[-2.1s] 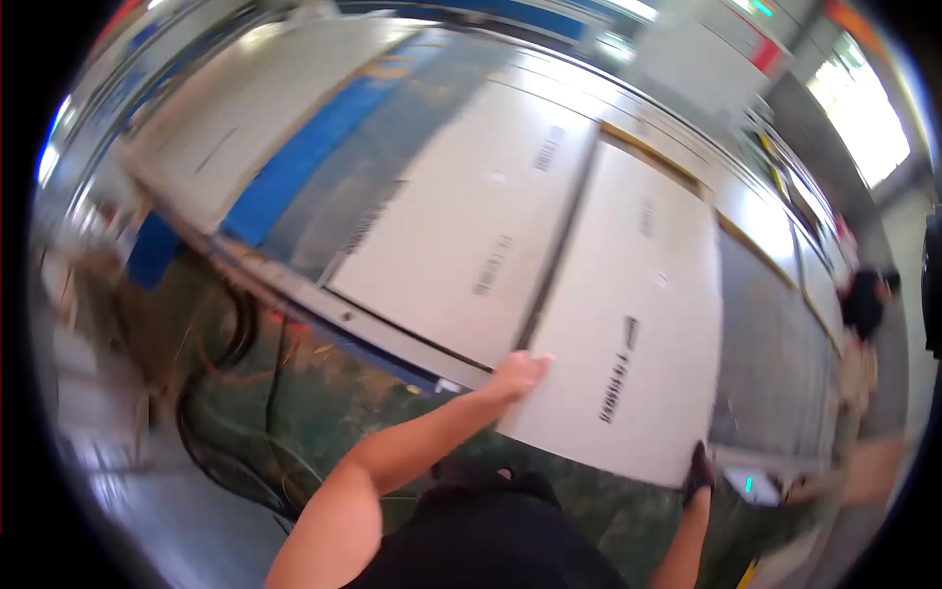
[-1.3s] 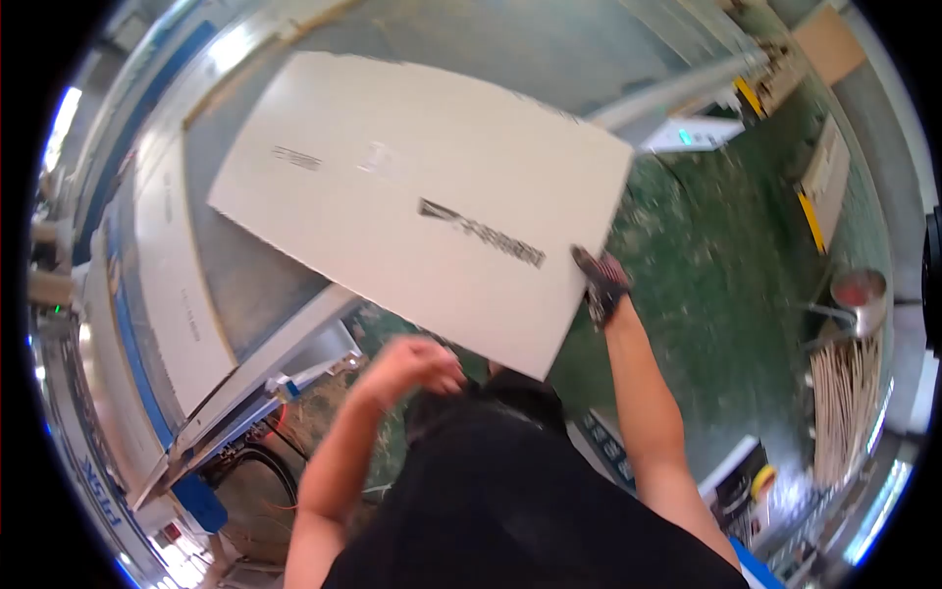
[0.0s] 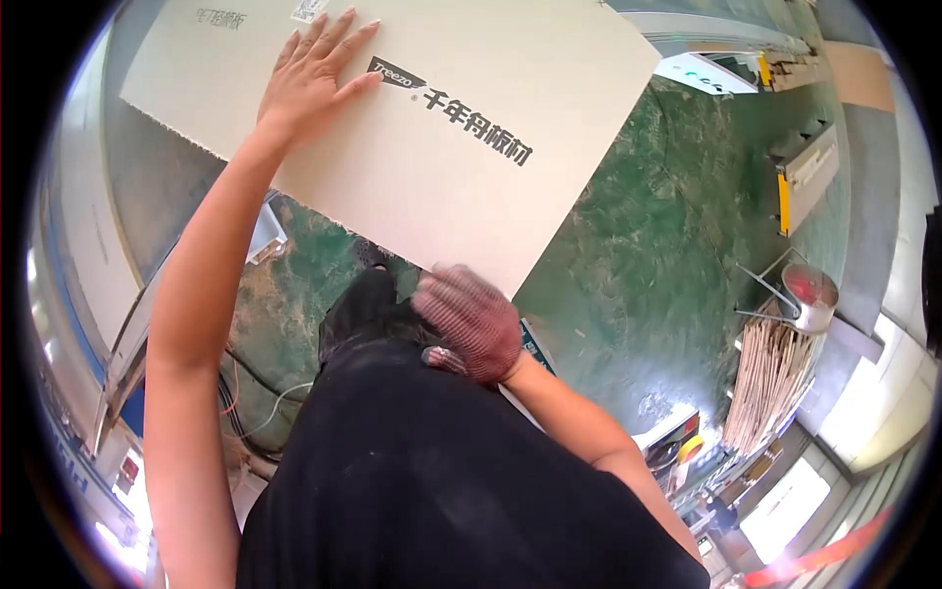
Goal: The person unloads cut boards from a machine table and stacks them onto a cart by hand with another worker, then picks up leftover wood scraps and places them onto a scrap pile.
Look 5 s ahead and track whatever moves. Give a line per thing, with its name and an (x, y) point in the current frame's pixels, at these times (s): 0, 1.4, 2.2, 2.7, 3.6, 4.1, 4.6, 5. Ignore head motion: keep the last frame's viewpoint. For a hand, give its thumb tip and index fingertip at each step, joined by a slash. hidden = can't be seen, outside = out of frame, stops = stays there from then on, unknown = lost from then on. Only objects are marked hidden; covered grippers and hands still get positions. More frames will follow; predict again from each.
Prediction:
white printed wooden board: (386, 103) (392, 37) (419, 54) (432, 47) stops
left hand: (369, 74)/(371, 23) (275, 58)/(284, 17) (264, 40)/(272, 2) (264, 40)/outside (137, 167)/(129, 126) (86, 177)/(78, 154) (153, 36)/(168, 3) (227, 6)/outside
right hand: (427, 355)/(426, 294) (544, 222)/(560, 231) outside outside outside (189, 11)/outside (115, 170)/(124, 114) (376, 88)/(452, 33)

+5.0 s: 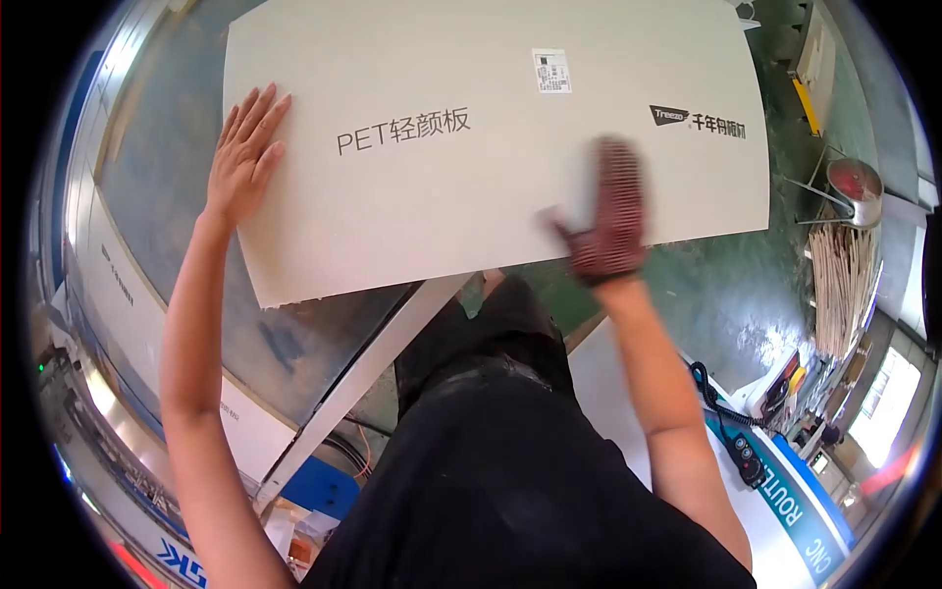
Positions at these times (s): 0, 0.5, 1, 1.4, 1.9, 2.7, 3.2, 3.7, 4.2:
white printed wooden board: (493, 125) (493, 125) (493, 125) (493, 125) (571, 83) (433, 248) (222, 578) stops
white printed wooden board: (130, 317) (130, 317) (130, 317) (130, 317) (130, 317) (130, 317) (130, 317) (193, 391) (195, 391)
left hand: (279, 142)/(284, 97) (283, 129)/(293, 87) (289, 134)/(296, 89) (311, 139)/(312, 87) (380, 123)/(361, 81) (359, 167)/(305, 123) (259, 468)/(246, 482) stops
right hand: (545, 213)/(601, 144) (351, 267)/(366, 175) (222, 345)/(205, 276) (681, 169)/(729, 147) (774, 150)/(787, 144) (584, 210)/(599, 145) (331, 355)/(288, 325) (344, 437)/(293, 411) (324, 443)/(283, 406)

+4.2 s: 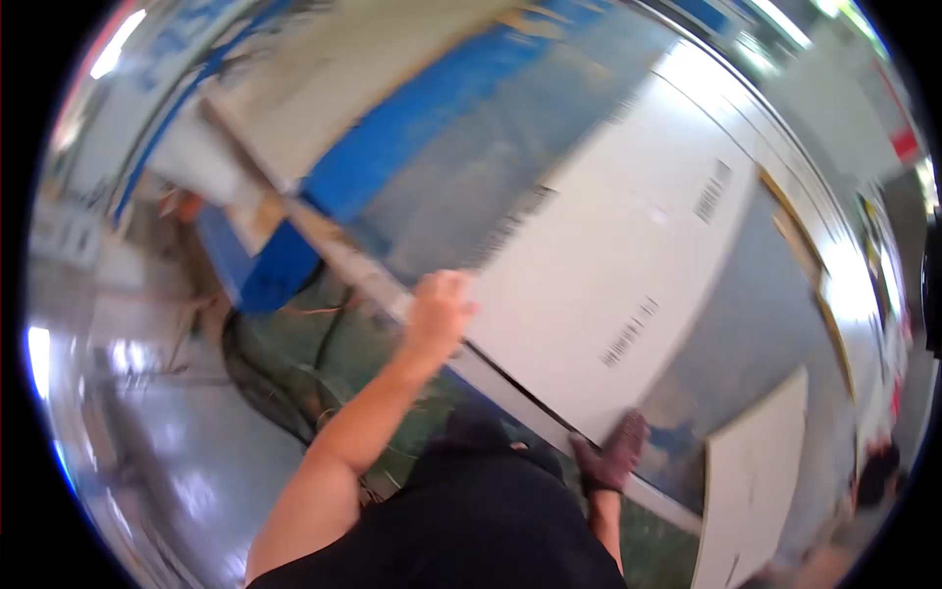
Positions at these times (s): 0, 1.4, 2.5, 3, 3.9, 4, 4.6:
white printed wooden board: (618, 258) (661, 304) (699, 418) (714, 473) (718, 483) (715, 478) (705, 478)
left hand: (476, 308)/(467, 275) (554, 333)/(560, 338) (681, 406)/(688, 407) (720, 503)/(720, 504) (748, 519)/(754, 500) (742, 512)/(763, 486) (739, 512)/(759, 477)
right hand: (576, 444)/(635, 414) (688, 498)/(684, 471) (730, 561)/(720, 563) outside (754, 560)/(766, 562) (768, 538)/(776, 544) (780, 378)/(800, 362)

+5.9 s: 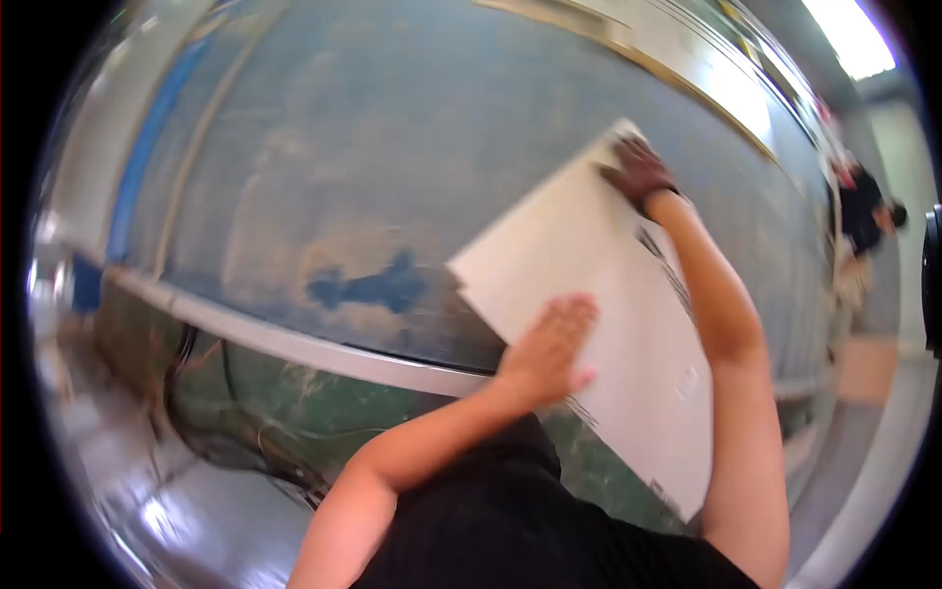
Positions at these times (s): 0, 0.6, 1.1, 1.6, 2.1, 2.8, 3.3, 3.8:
white printed wooden board: (618, 317) (618, 317) (599, 332) (620, 354) (631, 378) (641, 395) (649, 375) (649, 375)
left hand: (592, 372)/(591, 308) (567, 480)/(587, 466) (595, 285)/(614, 258) (701, 406)/(724, 378) (710, 420)/(728, 395) (711, 417)/(726, 394) (711, 404)/(731, 383) (715, 402)/(732, 382)
right hand: (602, 173)/(620, 144) (447, 285)/(493, 236) (689, 498)/(709, 498) (700, 493)/(706, 504) (770, 414)/(790, 402) (747, 454)/(769, 435) (720, 473)/(747, 457) (730, 343)/(745, 312)

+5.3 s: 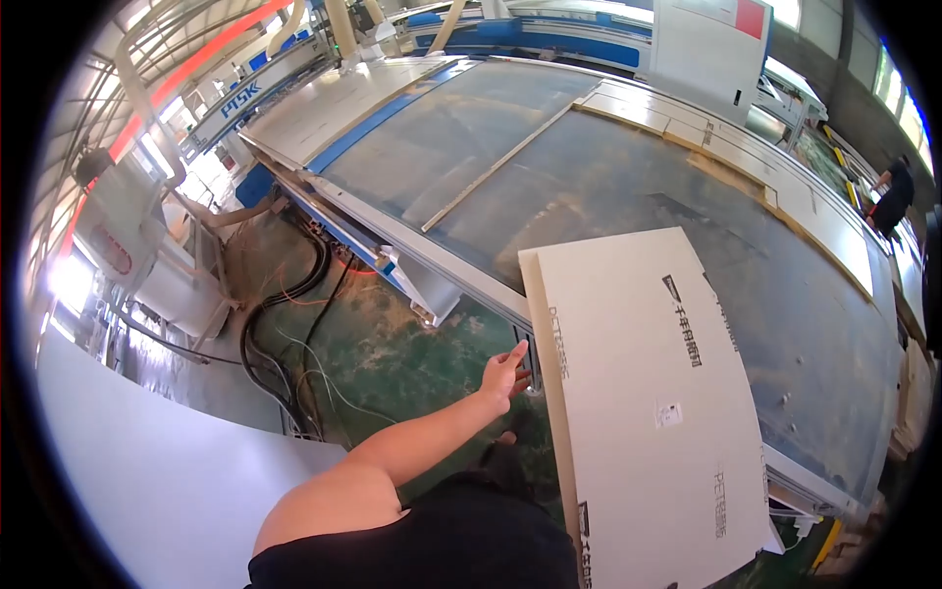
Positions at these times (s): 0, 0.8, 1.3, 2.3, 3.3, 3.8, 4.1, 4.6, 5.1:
white printed wooden board: hidden (735, 384) (774, 455) outside (850, 372) (808, 253) (793, 162) (763, 102) (790, 80)
white printed wooden board: hidden (634, 420) (668, 422) (698, 500) (736, 386) (736, 280) (742, 213) (739, 150) (771, 108)

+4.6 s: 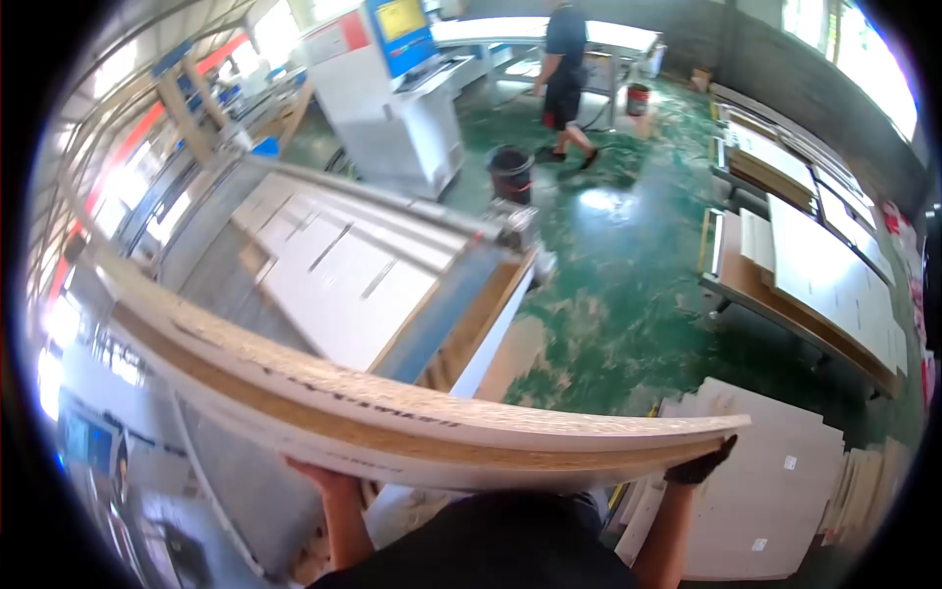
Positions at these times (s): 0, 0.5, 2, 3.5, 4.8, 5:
white printed wooden board: (405, 401) (597, 183) (731, 94) (762, 128) (749, 129) (749, 129)
white printed wooden board: (405, 454) (601, 217) (724, 91) (770, 143) (754, 138) (754, 138)
left hand: (280, 451)/(295, 417) (546, 186)/(513, 181) (692, 59)/(694, 65) (745, 128)/(748, 136) (744, 123)/(738, 119) (742, 121)/(737, 120)
right hand: (732, 439)/(719, 408) (769, 219)/(756, 213) (792, 128)/(790, 133) (807, 132)/(809, 143) (735, 112)/(740, 112) (711, 99)/(711, 107)

